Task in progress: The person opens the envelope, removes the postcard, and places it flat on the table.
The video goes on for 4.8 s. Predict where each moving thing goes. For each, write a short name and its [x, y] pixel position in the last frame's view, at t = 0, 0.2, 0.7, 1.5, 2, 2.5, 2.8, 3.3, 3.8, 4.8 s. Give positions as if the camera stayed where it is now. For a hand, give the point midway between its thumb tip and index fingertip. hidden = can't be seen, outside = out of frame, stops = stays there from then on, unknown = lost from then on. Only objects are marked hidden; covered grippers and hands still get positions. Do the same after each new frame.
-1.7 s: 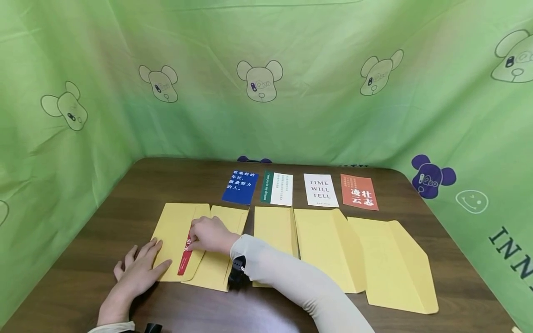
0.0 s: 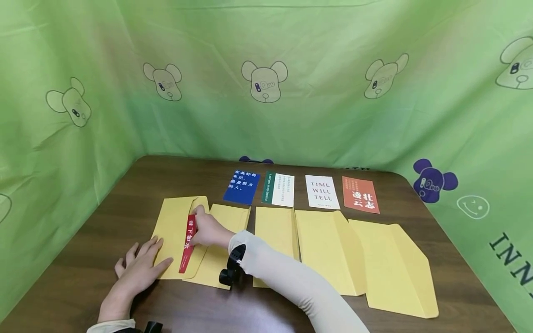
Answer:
red postcard with white lettering: [188, 243] [188, 243] [189, 242] [189, 242] [192, 239] [197, 234] [201, 230] [210, 224] [210, 214] [212, 193]
right hand: [204, 229] [204, 228] [206, 225] [208, 224] [213, 223] [223, 216] [227, 213] [235, 207] [238, 198] [237, 189]

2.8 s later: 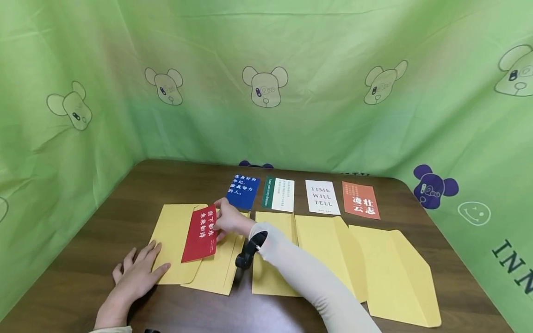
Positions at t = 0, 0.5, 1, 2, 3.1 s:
red postcard with white lettering: [200, 234] [209, 228] [210, 218] [212, 197] hidden
right hand: [227, 217] [235, 211] [238, 202] [237, 193] unknown

